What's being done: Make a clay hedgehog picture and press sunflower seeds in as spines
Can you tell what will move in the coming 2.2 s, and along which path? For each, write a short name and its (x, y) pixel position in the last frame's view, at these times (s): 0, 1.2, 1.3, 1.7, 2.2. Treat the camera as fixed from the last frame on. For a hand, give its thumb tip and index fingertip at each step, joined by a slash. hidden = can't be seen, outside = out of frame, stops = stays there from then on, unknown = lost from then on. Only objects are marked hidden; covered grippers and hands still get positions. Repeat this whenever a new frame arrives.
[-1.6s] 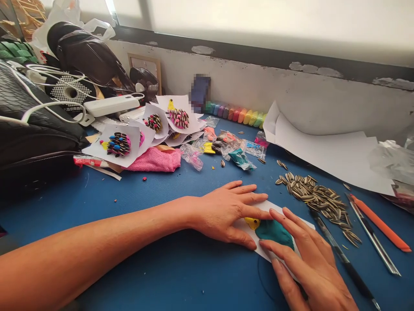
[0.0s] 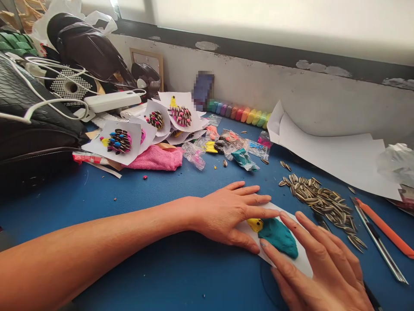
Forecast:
right hand: (281, 264)/(264, 244) (272, 265)/(260, 237) (273, 264)/(261, 237) (280, 261)/(271, 233) (279, 255)/(271, 227)

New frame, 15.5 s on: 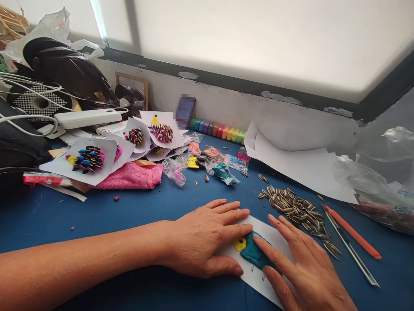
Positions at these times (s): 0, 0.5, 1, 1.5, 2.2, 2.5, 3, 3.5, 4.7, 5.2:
teal clay piece: (257, 251) (258, 253) (261, 253) (263, 258) (262, 257) (260, 258) (261, 256) (261, 259) (260, 253) (260, 255)
left hand: (245, 280)/(256, 229) (245, 280)/(256, 229) (245, 281)/(257, 228) (245, 281)/(260, 233) (243, 279)/(258, 235) (244, 280)/(260, 240) (244, 278)/(259, 239) unknown
right hand: (266, 269)/(256, 238) (274, 272)/(259, 236) (276, 270)/(263, 235) (280, 266)/(270, 233) (284, 285)/(271, 248) (280, 289)/(267, 253) (274, 298)/(261, 259) (269, 300)/(253, 264) (280, 286)/(269, 257) (287, 288)/(274, 258)

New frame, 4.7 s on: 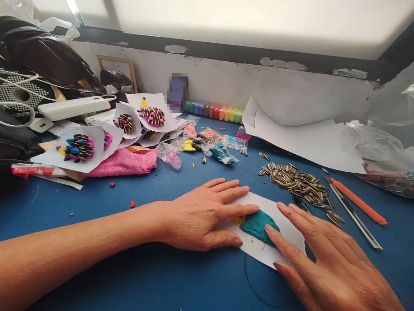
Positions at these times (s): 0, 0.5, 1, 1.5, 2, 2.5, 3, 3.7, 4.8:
left hand: (243, 250)/(260, 211) (243, 249)/(260, 211) (242, 248)/(258, 207) (242, 249)/(257, 207) (242, 248)/(256, 206) (242, 248)/(256, 206) (243, 248)/(252, 201) (243, 250)/(254, 203) (242, 250)/(251, 200)
right hand: (281, 255)/(269, 230) (288, 257)/(275, 230) (292, 254)/(278, 227) (291, 266)/(275, 235) (289, 271)/(272, 242) (291, 275)/(277, 245) (289, 271)/(277, 237) (287, 249)/(277, 221) (265, 228)/(253, 206)

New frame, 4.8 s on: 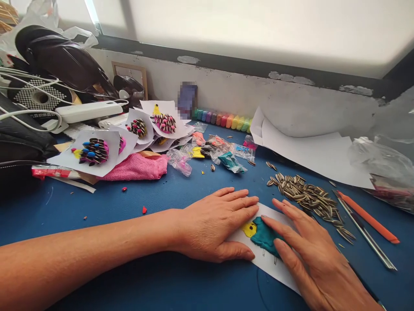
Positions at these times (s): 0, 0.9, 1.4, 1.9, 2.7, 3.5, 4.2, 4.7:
left hand: (255, 263)/(262, 212) (255, 262)/(264, 215) (255, 262)/(263, 214) (256, 263)/(266, 216) (256, 263)/(264, 213) (255, 263)/(263, 213) (254, 262)/(266, 217) (255, 261)/(270, 219)
right hand: (278, 241)/(264, 217) (276, 248)/(263, 222) (277, 250)/(265, 223) (274, 249)/(263, 223) (272, 246)/(262, 220) (272, 252)/(260, 223) (280, 265)/(264, 235) (278, 277)/(260, 247)

